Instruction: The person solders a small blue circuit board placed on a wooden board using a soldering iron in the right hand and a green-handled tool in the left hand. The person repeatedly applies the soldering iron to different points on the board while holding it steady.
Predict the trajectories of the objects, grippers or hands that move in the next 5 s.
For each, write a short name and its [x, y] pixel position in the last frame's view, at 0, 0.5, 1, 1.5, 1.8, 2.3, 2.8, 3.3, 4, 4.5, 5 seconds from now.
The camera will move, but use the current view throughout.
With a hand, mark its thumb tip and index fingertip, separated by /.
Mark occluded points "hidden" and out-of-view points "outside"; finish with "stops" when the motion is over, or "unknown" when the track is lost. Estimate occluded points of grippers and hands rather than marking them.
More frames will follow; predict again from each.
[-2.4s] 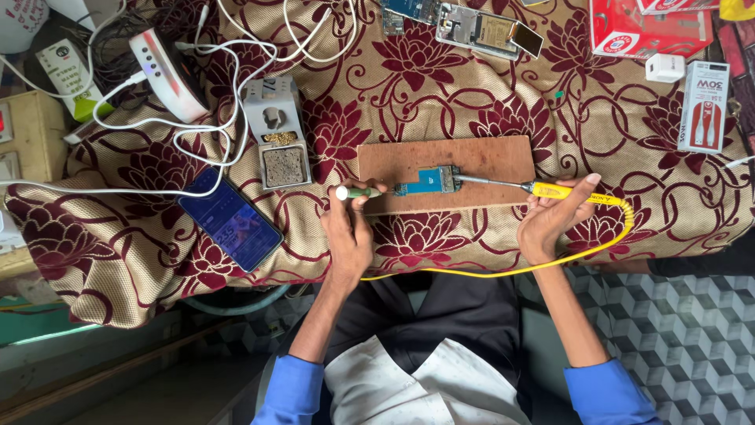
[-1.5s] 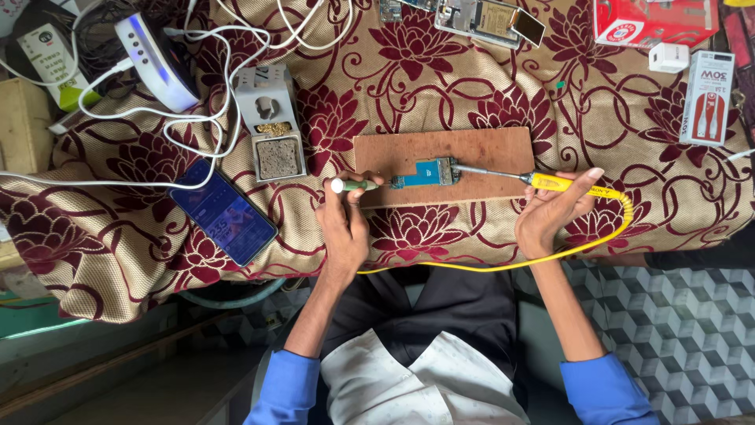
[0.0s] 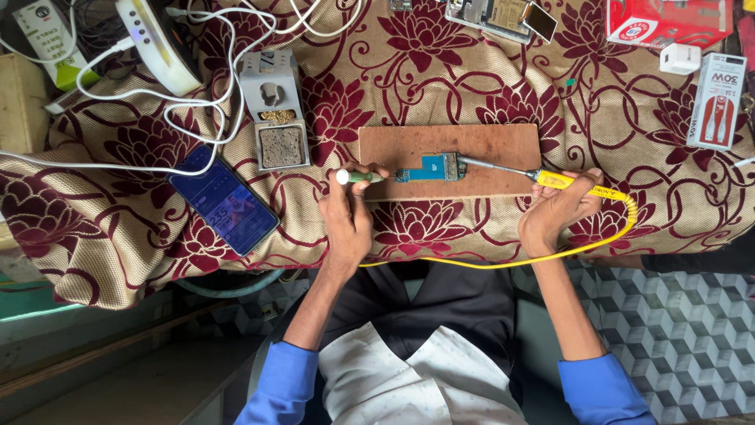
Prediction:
right hand: [591, 170]/[568, 179] [602, 170]/[568, 180] [599, 166]/[565, 181] [607, 177]/[572, 183] [596, 172]/[569, 182] [596, 173]/[573, 180] [607, 176]/[571, 179] [603, 172]/[567, 180] [611, 176]/[574, 182] [609, 173]/[572, 185] [588, 170]/[571, 179]

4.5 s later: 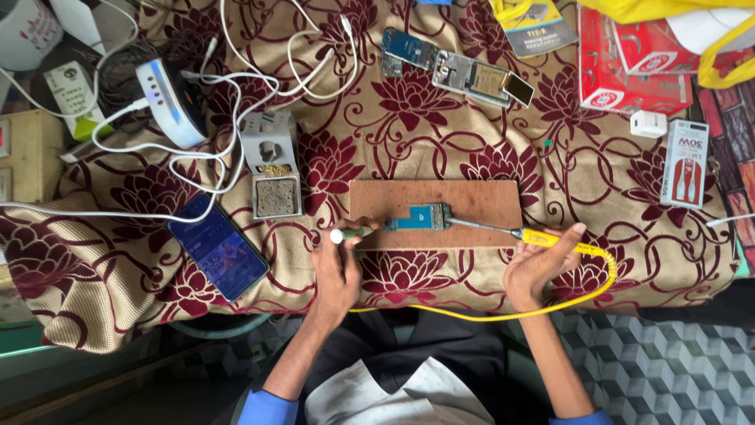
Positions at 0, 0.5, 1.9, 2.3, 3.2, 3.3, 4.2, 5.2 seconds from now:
yellow soldering iron: [534, 237] [531, 236] [524, 210] [519, 210] [451, 156] [462, 151] [547, 219] [535, 219]
green-handled screwdriver with white cap: [352, 233] [352, 233] [355, 227] [358, 226] [354, 226] [356, 227] [357, 230] [369, 249]
left hand: [348, 237]/[353, 225] [347, 238]/[353, 227] [351, 232]/[356, 219] [352, 232]/[357, 221] [353, 226]/[356, 220] [354, 228]/[356, 220] [355, 229]/[357, 224] [360, 251]/[370, 240]
right hand: [584, 229]/[552, 239] [566, 226]/[550, 234] [565, 186]/[550, 211] [558, 182]/[545, 209] [422, 168]/[445, 156] [433, 159]/[448, 161] [600, 217]/[558, 216] [574, 207]/[542, 218]

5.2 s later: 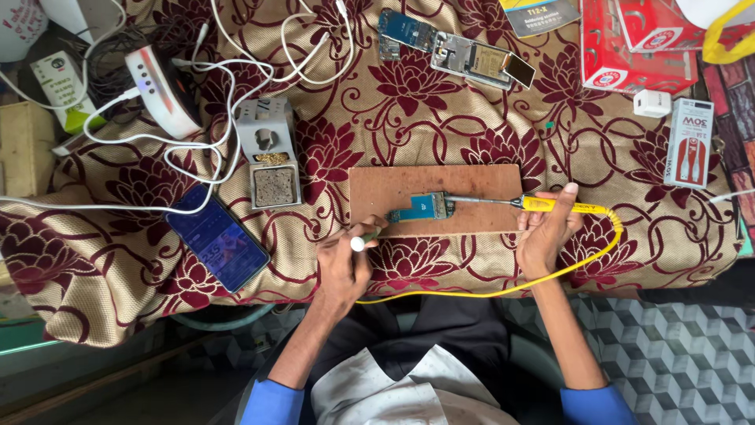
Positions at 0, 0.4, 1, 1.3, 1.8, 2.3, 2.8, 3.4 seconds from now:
green-handled screwdriver with white cap: [368, 236] [362, 230] [360, 229] [359, 227] stops
right hand: [575, 190]/[542, 203] [584, 192]/[548, 204] [583, 195]/[547, 207] [582, 194]/[547, 205] [572, 195]/[544, 208] [595, 202]/[551, 207] [578, 192]/[547, 205] [578, 189]/[547, 202]

